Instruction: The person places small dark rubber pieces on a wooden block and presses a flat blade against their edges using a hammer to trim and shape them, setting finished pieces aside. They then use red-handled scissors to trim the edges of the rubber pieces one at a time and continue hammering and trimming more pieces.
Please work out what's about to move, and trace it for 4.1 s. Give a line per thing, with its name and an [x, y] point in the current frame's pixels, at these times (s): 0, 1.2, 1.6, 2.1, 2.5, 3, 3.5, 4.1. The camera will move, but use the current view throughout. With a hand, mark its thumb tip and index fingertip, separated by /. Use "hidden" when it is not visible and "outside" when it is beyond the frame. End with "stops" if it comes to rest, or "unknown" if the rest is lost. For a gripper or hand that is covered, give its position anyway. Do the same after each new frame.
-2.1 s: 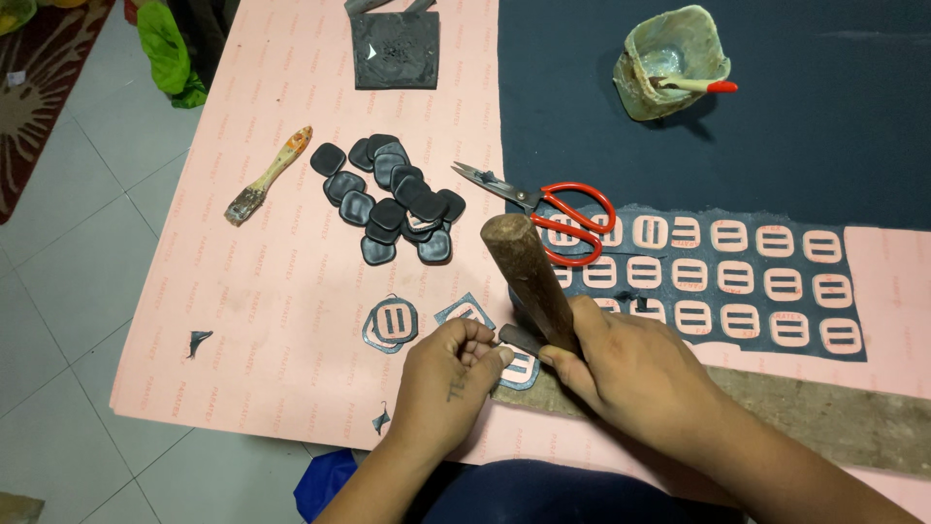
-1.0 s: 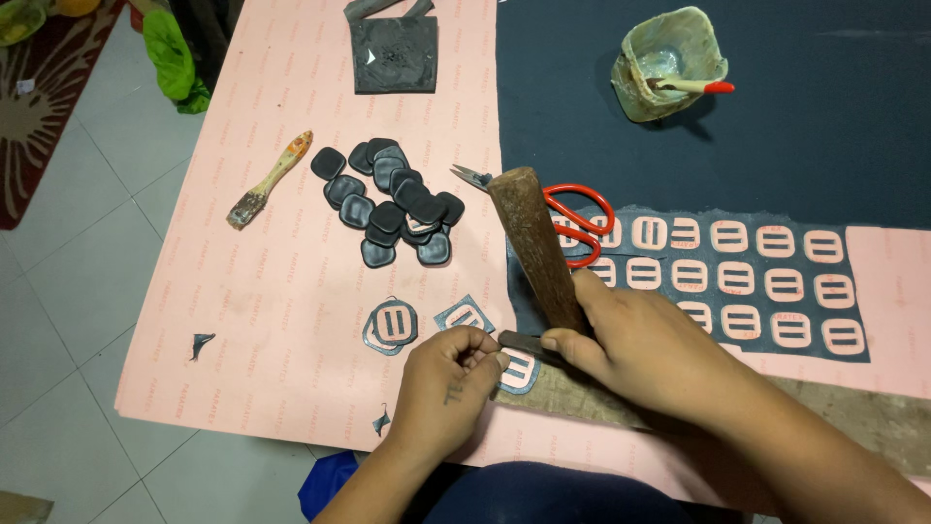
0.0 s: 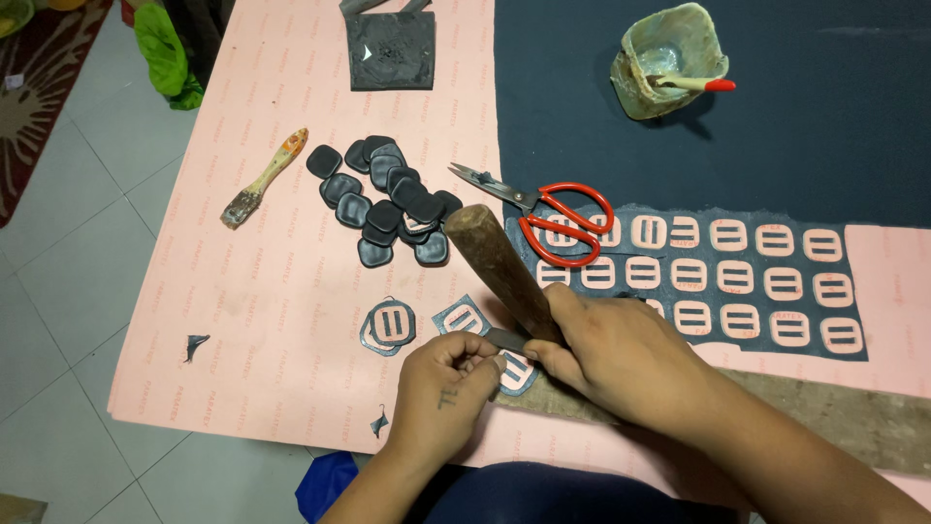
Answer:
wooden-handled hammer with flat blade head: [514, 284] [548, 293] [547, 281] [548, 293] [546, 281] [536, 292] [539, 298] [534, 309]
right hand: [534, 353]/[561, 316] [550, 363]/[570, 318] [544, 355]/[559, 295] [546, 366]/[569, 322] [542, 355]/[565, 312] [551, 360]/[560, 306] [548, 363]/[561, 319] [547, 372]/[560, 328]

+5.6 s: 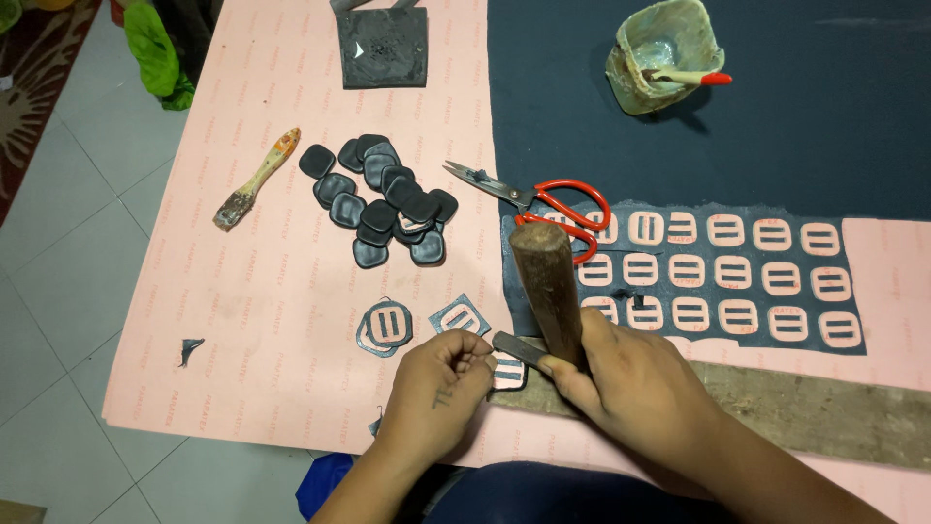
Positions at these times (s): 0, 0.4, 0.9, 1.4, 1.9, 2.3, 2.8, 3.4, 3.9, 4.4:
wooden-handled hammer with flat blade head: [553, 298] [534, 295] [558, 295] [567, 304] [514, 284] [540, 291] [529, 303] [546, 308] [546, 281] [566, 291]
right hand: [545, 372]/[575, 338] [546, 367]/[559, 322] [544, 369]/[571, 336] [546, 375]/[574, 335] [534, 362]/[563, 322] [540, 367]/[576, 334] [539, 373]/[559, 331] [544, 377]/[570, 335] [542, 355]/[563, 312] [551, 366]/[574, 337]

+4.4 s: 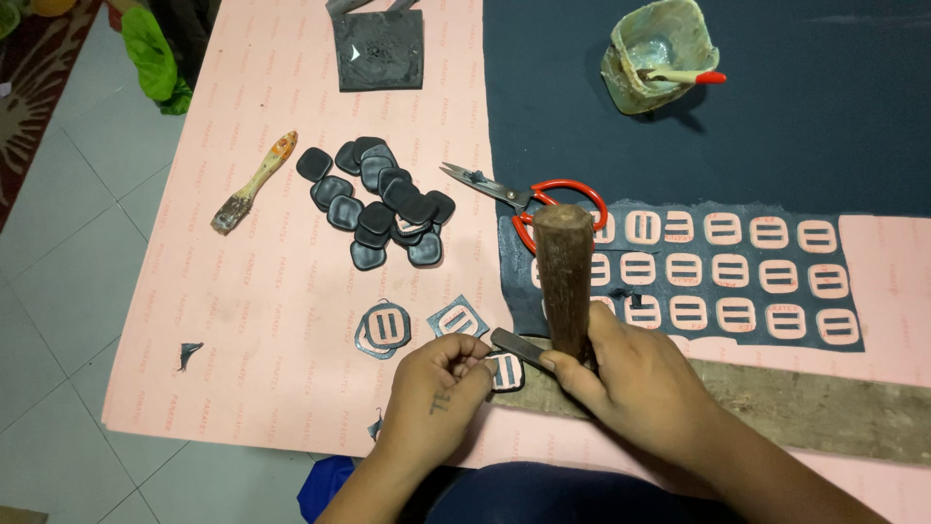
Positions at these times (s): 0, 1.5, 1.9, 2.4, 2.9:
wooden-handled hammer with flat blade head: [564, 291] [544, 306] [532, 285] [530, 280] [542, 302]
right hand: [550, 366]/[572, 337] [544, 376]/[566, 337] [540, 361]/[560, 319] [537, 353]/[557, 314] [550, 368]/[566, 326]

